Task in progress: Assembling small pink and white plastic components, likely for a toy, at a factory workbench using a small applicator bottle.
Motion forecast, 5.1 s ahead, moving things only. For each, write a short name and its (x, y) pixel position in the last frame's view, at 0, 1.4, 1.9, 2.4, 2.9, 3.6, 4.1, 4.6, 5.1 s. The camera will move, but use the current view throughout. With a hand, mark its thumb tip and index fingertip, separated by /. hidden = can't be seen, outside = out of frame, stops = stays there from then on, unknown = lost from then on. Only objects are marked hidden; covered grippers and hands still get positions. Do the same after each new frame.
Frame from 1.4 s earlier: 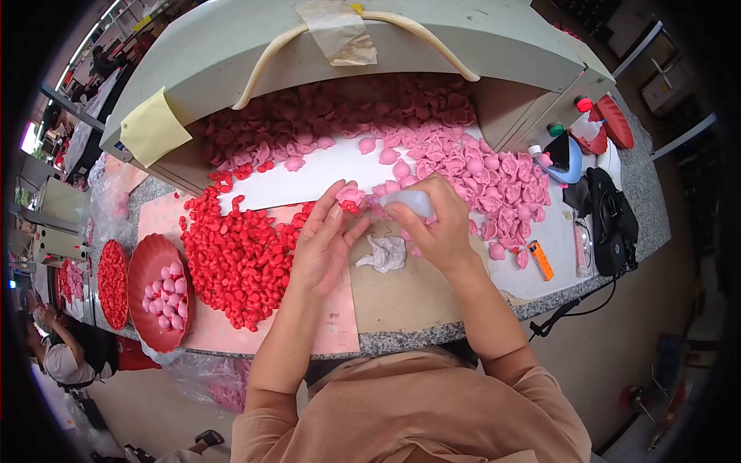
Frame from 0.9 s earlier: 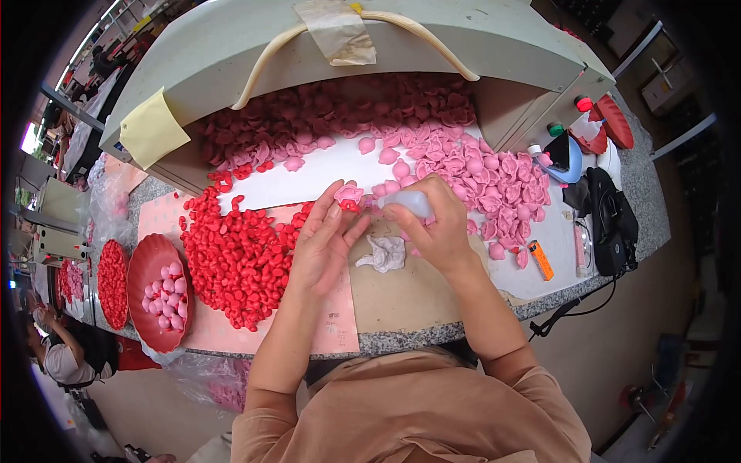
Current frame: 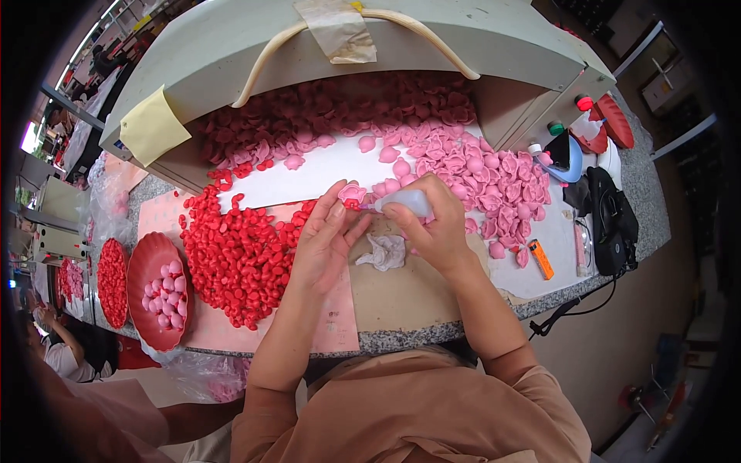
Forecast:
translucent glue applicator bottle: (406, 203) (437, 185) (438, 183) (441, 188) (437, 196) (410, 197) (391, 211) (384, 221) (400, 213)
pink half shell with red cap: (352, 198) (284, 189) (249, 189) (250, 190) (294, 192) (327, 199) (317, 196) (314, 193) (346, 205)
pink plastic half shell: hidden hidden hidden hidden hidden (369, 203) (353, 216) (353, 217) (362, 204)
left hand: (338, 207)/(344, 183) (259, 196)/(286, 174) (227, 202)/(248, 178) (229, 203)/(247, 178) (269, 197)/(296, 179) (300, 201)/(330, 183) (293, 202)/(317, 184) (288, 199)/(314, 181) (325, 202)/(347, 186)
right hand: (388, 208)/(403, 199) (410, 182)/(410, 177) (408, 183)/(410, 177) (413, 185)/(414, 182) (424, 205)/(423, 189) (379, 204)/(376, 192) (360, 216)/(364, 205) (360, 232)/(353, 206) (370, 221)/(365, 194)

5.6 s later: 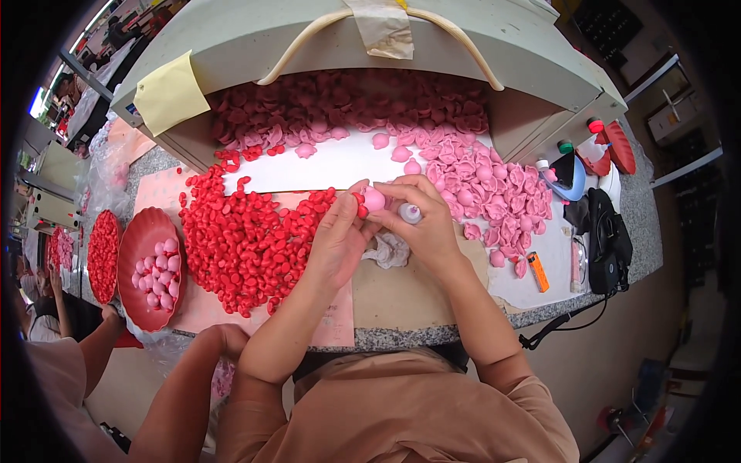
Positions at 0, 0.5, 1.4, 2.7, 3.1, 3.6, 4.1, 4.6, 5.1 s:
translucent glue applicator bottle: (410, 213) (404, 219) (410, 219) (410, 212) (400, 215) (411, 219) (407, 220) (409, 227) (409, 228)
left hand: (345, 196)/(366, 182) (357, 204)/(366, 186) (368, 221)/(367, 201) (363, 218)/(357, 199) (368, 215)/(357, 196) (364, 216)/(362, 191) (359, 215)/(357, 192) (361, 220)/(359, 198) (362, 222)/(360, 199)

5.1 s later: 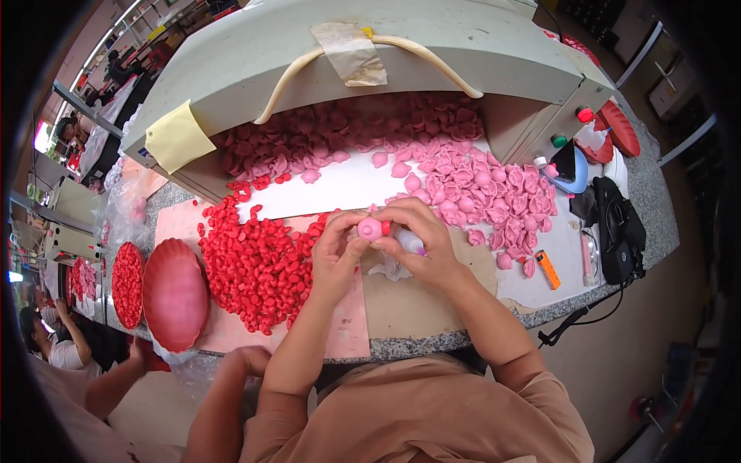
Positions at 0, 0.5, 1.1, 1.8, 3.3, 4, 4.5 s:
translucent glue applicator bottle: (410, 241) (413, 242) (426, 223) (452, 205) (461, 199) (463, 200) (477, 197)
pink half shell with red cap: (375, 229) (377, 229) (355, 218) hidden hidden hidden hidden
pink plastic half shell: (369, 229) (371, 229) (355, 217) hidden hidden hidden hidden
left hand: (366, 239)/(363, 218) (390, 275)/(399, 255) (380, 252)/(376, 229) (349, 213)/(358, 205) outside outside (146, 299)/(164, 257)
right hand: (377, 247)/(380, 219) (384, 240)/(382, 213) (394, 222)/(387, 188) (419, 196)/(421, 169) (434, 182)/(433, 159) (435, 183)/(434, 161) (442, 180)/(442, 158)

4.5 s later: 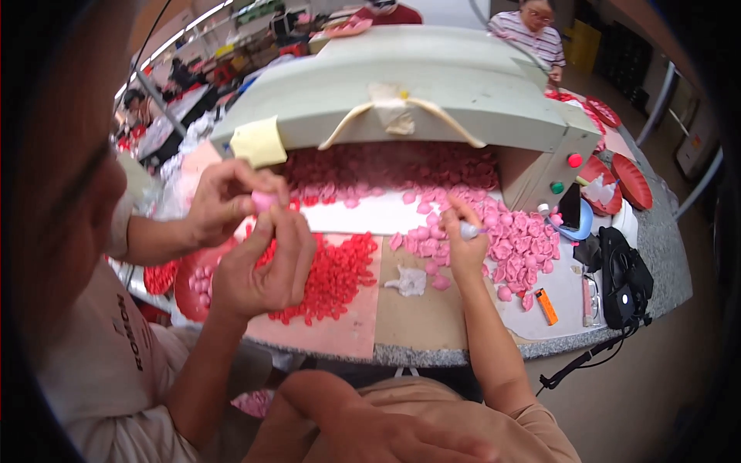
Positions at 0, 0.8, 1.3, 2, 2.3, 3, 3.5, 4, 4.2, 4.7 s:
translucent glue applicator bottle: (469, 229) (465, 232) (465, 225) (455, 239) (438, 246) (440, 247) (446, 250) (466, 227) (459, 233) (401, 268)
left hand: (205, 234)/(227, 212) (469, 363)/(481, 351) (364, 239)/(361, 228) (388, 244)/(391, 231) (397, 242)/(400, 225) (392, 245)/(391, 218) (396, 253)/(395, 244) (335, 217)/(335, 205) (339, 209)/(335, 198) (327, 209)/(335, 195)
right hand: (440, 213)/(442, 196) (444, 215)/(443, 202) (447, 210)/(445, 209) (434, 228)/(432, 224) (415, 239)/(412, 228) (417, 239)/(413, 227) (425, 243)/(419, 235) (443, 220)/(455, 206) (439, 227)/(451, 212) (380, 274)/(384, 257)

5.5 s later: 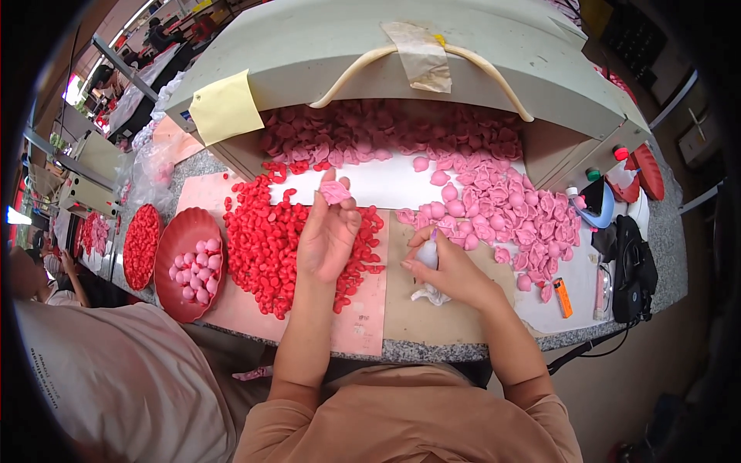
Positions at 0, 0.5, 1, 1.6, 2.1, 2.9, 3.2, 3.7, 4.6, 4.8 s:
translucent glue applicator bottle: (426, 257) (379, 243) (444, 222) (443, 224) (442, 226) (437, 229) (433, 231) stops
pink plastic half shell: (335, 191) (321, 184) (362, 205) (392, 218) (398, 223) (400, 226) (399, 225) (400, 223) (401, 230) (398, 230)
small red plastic cap: hidden hidden (410, 209) (402, 211) (411, 217) (412, 222) (411, 222) (411, 226) stops
left hand: (313, 195)/(331, 170) (300, 192)/(315, 166) (357, 198)/(362, 190) (389, 217)/(385, 211) (394, 221)/(393, 215) (397, 223)/(402, 211) stops
right hand: (410, 266)/(416, 251) (368, 245)/(376, 237) (420, 216)/(411, 202) (413, 219)/(409, 203) (413, 228)/(406, 209) (411, 232)/(407, 226) (409, 229)/(403, 225) (418, 227)/(409, 227) (413, 229)/(405, 228) (412, 231)/(403, 230)

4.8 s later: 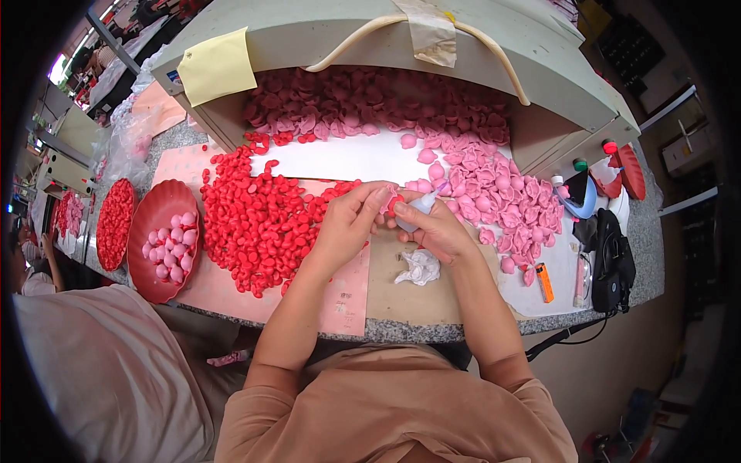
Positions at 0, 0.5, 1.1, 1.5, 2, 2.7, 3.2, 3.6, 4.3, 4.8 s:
translucent glue applicator bottle: (417, 211) (419, 212) (415, 207) (416, 204) (421, 210) (420, 205) (426, 209) (433, 188) (460, 185) (447, 191)
pink plastic half shell: (386, 205) (386, 203) (383, 196) (383, 194) (389, 199) (397, 187) (393, 180) (356, 175) (387, 192) (387, 200)
small red plastic cap: (395, 205) (398, 201) (392, 197) (392, 198) (397, 202) (395, 195) (393, 190) (344, 182) (376, 190) (376, 196)
left hand: (382, 193)/(392, 190) (381, 195)/(394, 190) (375, 191)/(391, 190) (377, 194)/(390, 192) (378, 197)/(394, 195) (395, 198)/(397, 172) (387, 188)/(390, 162) (327, 172)/(360, 163) (365, 180)/(389, 181) (368, 183)/(384, 186)
right hand: (399, 206)/(390, 206) (395, 204)/(387, 201) (388, 202)/(382, 200) (386, 205)/(379, 199) (388, 209)/(384, 204) (408, 190)/(400, 184) (415, 188)/(404, 190) (421, 197)/(425, 185) (461, 182)/(463, 180) (440, 189)/(449, 191)

